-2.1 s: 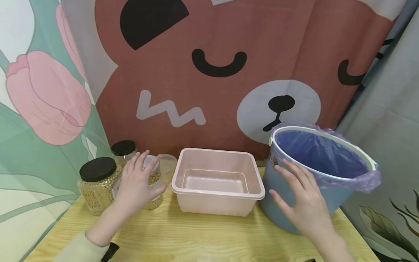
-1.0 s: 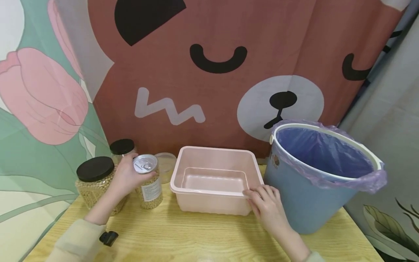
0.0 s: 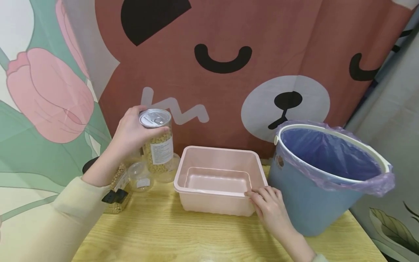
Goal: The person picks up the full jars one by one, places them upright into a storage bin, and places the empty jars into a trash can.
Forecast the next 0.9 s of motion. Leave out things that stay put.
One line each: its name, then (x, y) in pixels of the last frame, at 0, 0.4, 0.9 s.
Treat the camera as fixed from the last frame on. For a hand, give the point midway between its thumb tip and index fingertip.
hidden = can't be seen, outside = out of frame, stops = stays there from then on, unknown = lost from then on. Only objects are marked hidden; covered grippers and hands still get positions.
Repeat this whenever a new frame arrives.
clear can of beans with silver pull-tab lid: (158, 143) (187, 139) (223, 154)
left hand: (158, 118) (191, 117) (228, 135)

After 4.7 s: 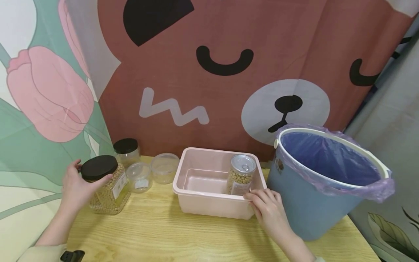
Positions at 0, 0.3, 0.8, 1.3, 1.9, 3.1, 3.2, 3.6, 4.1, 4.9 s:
square jar of beans with black lid: (105, 186) (106, 185) (106, 185) (113, 185) (133, 167) (199, 149) (202, 151) (206, 164) (207, 172) (206, 174)
left hand: (95, 167) (96, 170) (96, 169) (101, 169) (120, 149) (197, 126) (201, 130) (207, 145) (210, 156) (206, 161)

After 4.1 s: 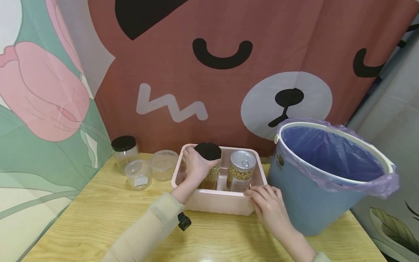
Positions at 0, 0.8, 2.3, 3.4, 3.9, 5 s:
small empty clear jar with white label: (139, 175) (139, 175) (139, 175) (140, 175) (136, 171) (163, 142)
left hand: (209, 153) (206, 158) (136, 164) (139, 170) (135, 165) (164, 133)
right hand: (249, 197) (249, 196) (312, 167) (313, 172) stops

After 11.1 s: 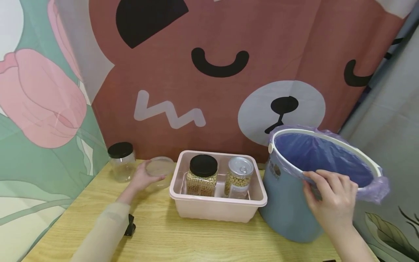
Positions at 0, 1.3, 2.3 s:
wide empty clear plastic tub: (160, 172) (160, 148) (225, 121)
left hand: (158, 169) (155, 142) (222, 112)

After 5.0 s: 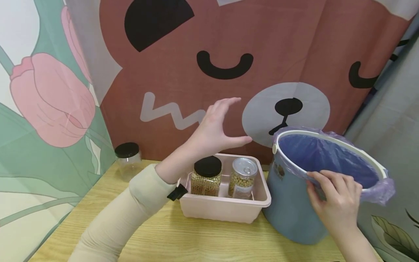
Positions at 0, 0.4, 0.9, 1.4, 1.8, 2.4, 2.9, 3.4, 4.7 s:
empty clear jar with black lid: (129, 162) (129, 162) (129, 162) (129, 162) (129, 162) (130, 159) (130, 159) (131, 160) (140, 164)
left hand: (247, 119) (220, 119) (177, 125) (144, 138) (130, 144) (125, 150) (126, 152) (127, 151) (133, 150)

